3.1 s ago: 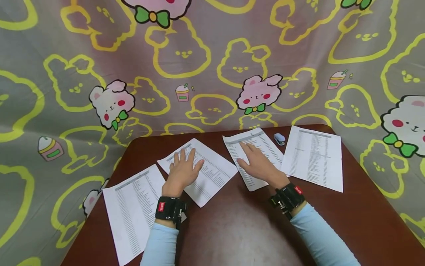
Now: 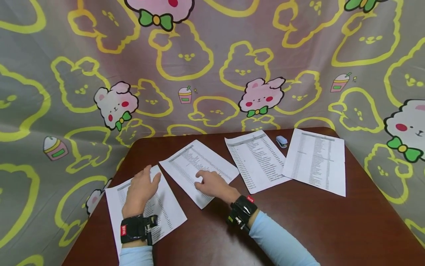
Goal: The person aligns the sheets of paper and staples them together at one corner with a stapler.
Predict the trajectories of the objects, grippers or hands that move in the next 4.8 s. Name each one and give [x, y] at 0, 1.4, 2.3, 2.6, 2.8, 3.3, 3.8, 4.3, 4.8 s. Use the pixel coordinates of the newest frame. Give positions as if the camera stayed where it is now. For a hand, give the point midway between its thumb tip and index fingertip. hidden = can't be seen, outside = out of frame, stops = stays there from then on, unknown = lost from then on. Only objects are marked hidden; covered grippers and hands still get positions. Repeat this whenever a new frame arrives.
left hand: [148, 169] [116, 181] [102, 196] [102, 202] [103, 204] [105, 211] [105, 215] [105, 214] [103, 211]
right hand: [188, 178] [183, 189] [175, 200] [174, 202] [174, 202] [172, 202] [171, 203] [168, 206] [169, 201]

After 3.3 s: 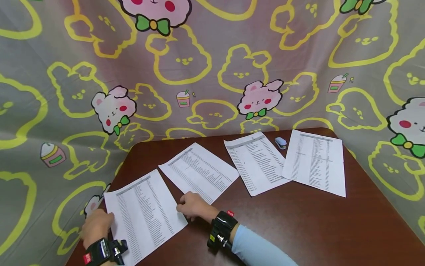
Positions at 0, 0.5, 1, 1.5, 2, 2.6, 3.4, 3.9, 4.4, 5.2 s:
printed sheet of paper: [142, 214] [142, 215] [142, 214] [140, 209] [153, 198] [169, 191] [185, 181] [199, 180] [212, 174] [231, 170]
left hand: [104, 217] [104, 221] [104, 220] [102, 217] [113, 202] [127, 190] [143, 177] [157, 172] [169, 167] [187, 160]
right hand: [172, 206] [171, 207] [168, 211] [169, 205] [183, 194] [195, 188] [211, 183] [223, 184] [235, 182] [254, 183]

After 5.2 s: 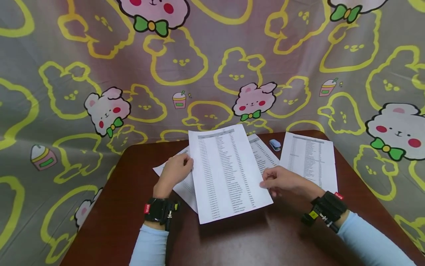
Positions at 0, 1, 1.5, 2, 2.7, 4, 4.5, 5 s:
printed sheet of paper: [228, 171] [241, 181] [246, 189] [250, 198] [251, 202] [252, 211] stops
left hand: [184, 162] [196, 170] [201, 176] [204, 184] [207, 188] [208, 197] stops
right hand: [250, 184] [263, 195] [268, 204] [271, 212] [274, 217] [274, 224] stops

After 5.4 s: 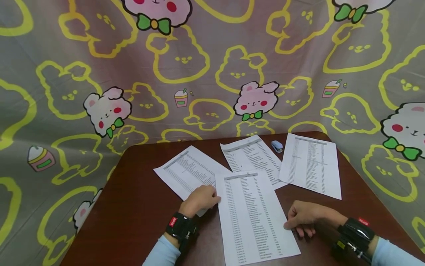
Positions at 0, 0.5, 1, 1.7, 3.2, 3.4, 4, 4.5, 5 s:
left hand: [208, 198] [204, 190] [201, 186] [194, 180] [170, 175] [170, 173] [162, 176] [156, 175] [152, 180]
right hand: [278, 224] [266, 201] [257, 195] [245, 183] [222, 166] [220, 166] [219, 165] [219, 163] [217, 161]

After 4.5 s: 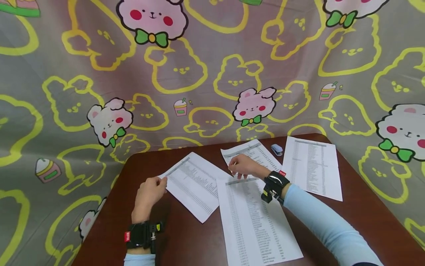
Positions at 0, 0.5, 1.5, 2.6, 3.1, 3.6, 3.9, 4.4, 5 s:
printed sheet of paper: [197, 184] [197, 184] [197, 184] [197, 184] [197, 184] [197, 184] [196, 184] [194, 181] [190, 172]
left hand: [159, 181] [154, 186] [158, 191] [163, 194] [165, 195] [167, 194] [167, 195] [165, 189] [162, 182]

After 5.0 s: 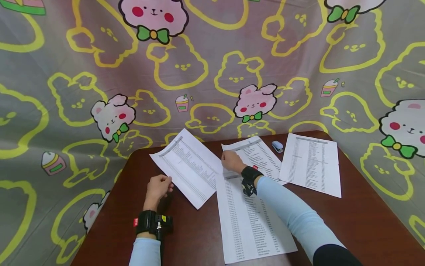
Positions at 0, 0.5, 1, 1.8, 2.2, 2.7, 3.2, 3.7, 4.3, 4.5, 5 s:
printed sheet of paper: [191, 168] [186, 157] [182, 151] [190, 144] [194, 144] [202, 144] [211, 150] [219, 154] [228, 160] [230, 162] [235, 170]
left hand: [164, 177] [158, 169] [152, 163] [156, 154] [158, 152] [165, 151] [171, 152] [179, 155] [188, 159] [188, 161] [193, 166]
right hand: [215, 160] [211, 153] [208, 147] [218, 145] [222, 147] [230, 150] [236, 155] [245, 160] [252, 167] [253, 168] [256, 177]

